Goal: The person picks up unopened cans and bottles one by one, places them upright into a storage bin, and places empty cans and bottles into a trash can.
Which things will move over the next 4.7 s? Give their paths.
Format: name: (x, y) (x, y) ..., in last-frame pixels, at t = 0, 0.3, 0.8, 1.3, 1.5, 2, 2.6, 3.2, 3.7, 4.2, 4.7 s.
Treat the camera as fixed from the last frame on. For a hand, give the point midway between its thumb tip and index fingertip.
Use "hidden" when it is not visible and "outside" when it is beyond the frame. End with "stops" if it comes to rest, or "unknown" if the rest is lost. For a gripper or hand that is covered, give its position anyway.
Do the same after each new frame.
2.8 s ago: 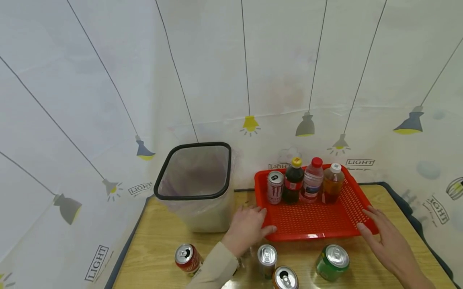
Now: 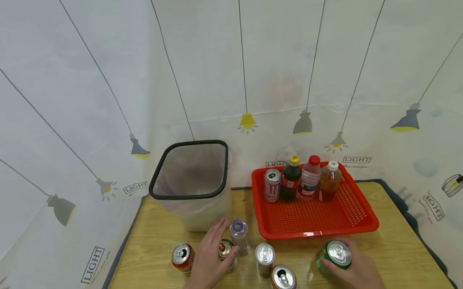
green soda can: (333, 258) (346, 248) (354, 215) (338, 198) (336, 200) (336, 204) stops
slim orange and green can with silver top: (264, 260) (264, 260) (264, 260) (264, 260) (264, 260) (264, 260) (264, 260) (264, 260) (265, 258) (264, 257) (275, 226)
left hand: (234, 229) (235, 230) (235, 230) (234, 231) (234, 232) (235, 232) (251, 238) (270, 243) (271, 246) (270, 247) (285, 218)
right hand: (325, 244) (335, 235) (344, 204) (330, 190) (330, 193) (331, 195) (350, 202) (352, 217) stops

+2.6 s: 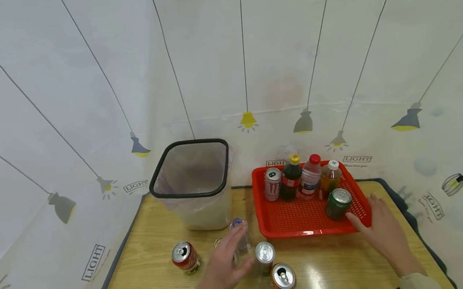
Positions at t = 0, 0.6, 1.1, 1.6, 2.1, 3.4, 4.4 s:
slim orange and green can with silver top: (265, 258) (265, 258) (265, 257) (265, 256) (276, 225) (311, 202) (313, 204)
left hand: (251, 236) (270, 242) (271, 245) (270, 245) (285, 217) (314, 195) (301, 196)
right hand: (350, 201) (352, 216) stops

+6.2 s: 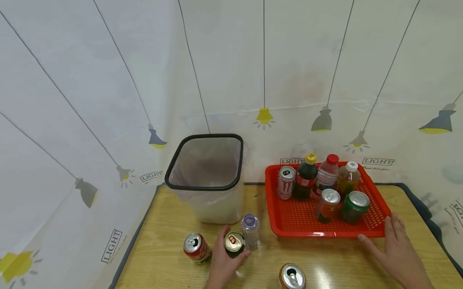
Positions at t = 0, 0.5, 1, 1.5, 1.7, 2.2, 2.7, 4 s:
dark can with gold top and red tab: (234, 245) (234, 244) (226, 246) (231, 240) (249, 233) (296, 203) (305, 205) (304, 209)
left hand: (239, 233) (241, 235) (233, 235) (241, 229) (259, 221) (300, 198) (306, 199) (300, 203)

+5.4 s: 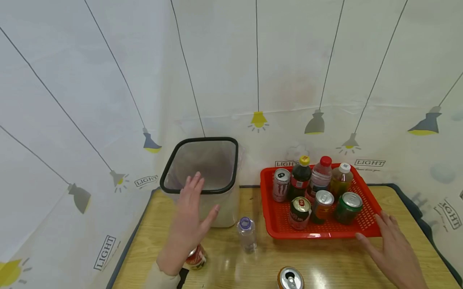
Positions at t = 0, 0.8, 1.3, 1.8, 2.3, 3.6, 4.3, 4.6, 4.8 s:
open orange Fanta can: (290, 279) (290, 279) (290, 279) (290, 279) (280, 232) (208, 170) (223, 184) stops
left hand: (212, 189) (179, 176) unknown

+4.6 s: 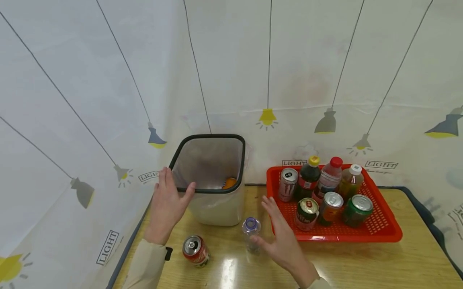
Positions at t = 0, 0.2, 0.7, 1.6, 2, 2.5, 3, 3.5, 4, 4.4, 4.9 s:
clear plastic bottle with purple neck ring: (252, 233) (252, 233) (251, 233) (260, 221) (267, 194) (242, 178) (220, 169) (223, 178) (225, 186) (225, 186) hidden
left hand: (184, 174) (184, 174) (184, 174) (185, 174) (185, 175) (184, 174) (184, 175) (184, 175) (185, 175) (174, 178) (172, 213)
right hand: (254, 214) (252, 217) (248, 221) (258, 211) (271, 187) (246, 173) (217, 168) (216, 170) (233, 184) (233, 186) (233, 188)

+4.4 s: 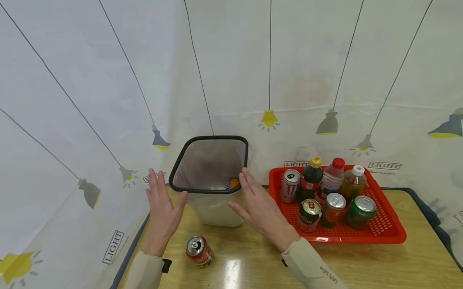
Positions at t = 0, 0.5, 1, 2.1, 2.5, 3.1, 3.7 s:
open red and yellow can: (200, 250) (200, 250) (199, 251) (188, 241) (178, 224) (187, 185) (201, 167)
left hand: (178, 179) (176, 213) (199, 232) (192, 229) (181, 212) (189, 174) (209, 162)

